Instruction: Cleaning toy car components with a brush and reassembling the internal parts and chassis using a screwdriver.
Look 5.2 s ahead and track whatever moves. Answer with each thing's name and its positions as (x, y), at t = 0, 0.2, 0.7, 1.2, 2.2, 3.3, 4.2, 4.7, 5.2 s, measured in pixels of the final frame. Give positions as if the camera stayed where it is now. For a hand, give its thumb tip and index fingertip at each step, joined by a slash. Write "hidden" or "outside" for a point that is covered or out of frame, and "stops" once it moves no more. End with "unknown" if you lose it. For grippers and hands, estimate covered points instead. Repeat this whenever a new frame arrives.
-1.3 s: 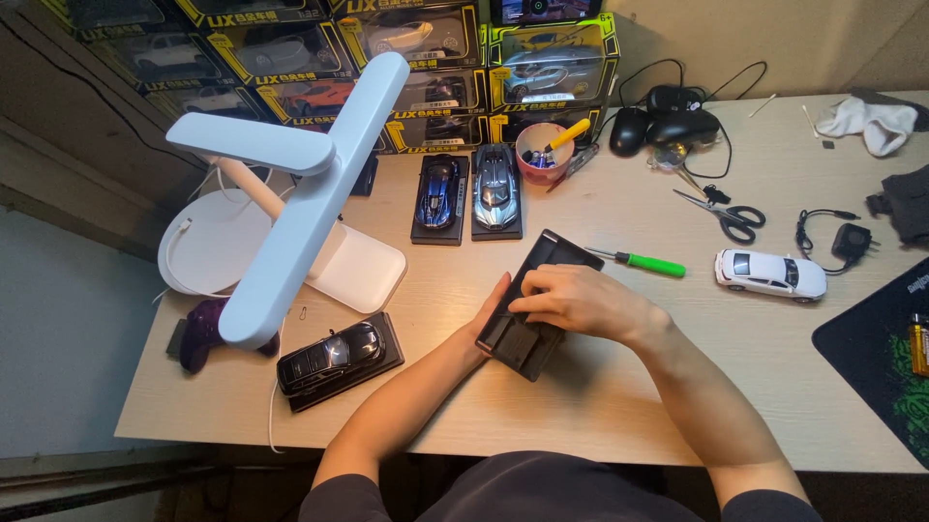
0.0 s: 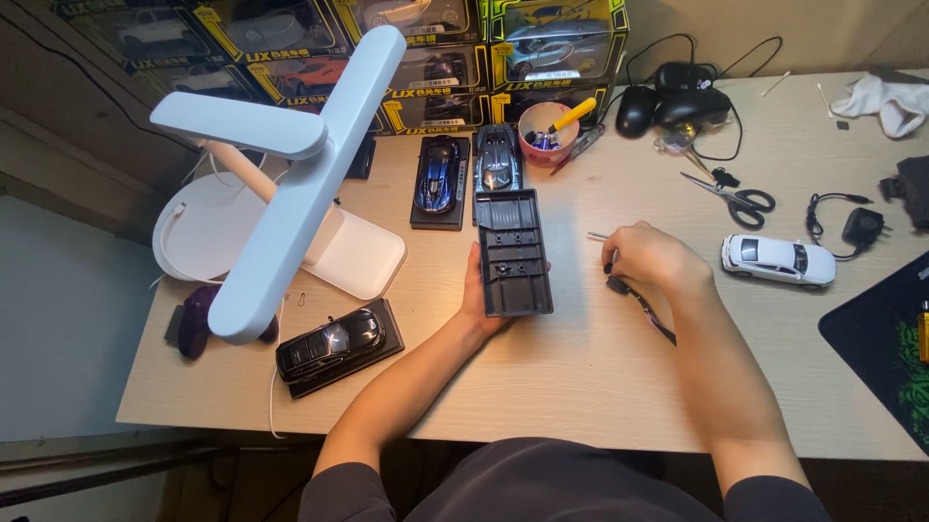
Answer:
black plastic model car base: (514, 252) (516, 253) (524, 261) (532, 266) (533, 264) (535, 268) (534, 266) (529, 262) (526, 260)
small black fastener with screw: (608, 267) (599, 258) (566, 239) (542, 253) hidden (550, 249) (542, 248) (534, 242) (528, 242)
left hand: (474, 240)/(524, 235) (477, 241)/(526, 236) (490, 245)/(537, 243) (502, 249)/(545, 253) (506, 248)/(546, 256) (509, 249)/(546, 255) (506, 247)/(547, 254) (494, 243)/(541, 246) (493, 244)/(540, 245)
right hand: (620, 269)/(609, 266) (608, 260)/(604, 258) (575, 242)/(567, 236) (549, 251)/(551, 250) (549, 249)/(542, 245) (557, 257)/(545, 241) (552, 248)/(546, 244) (545, 238)/(540, 238) (539, 239)/(537, 238)

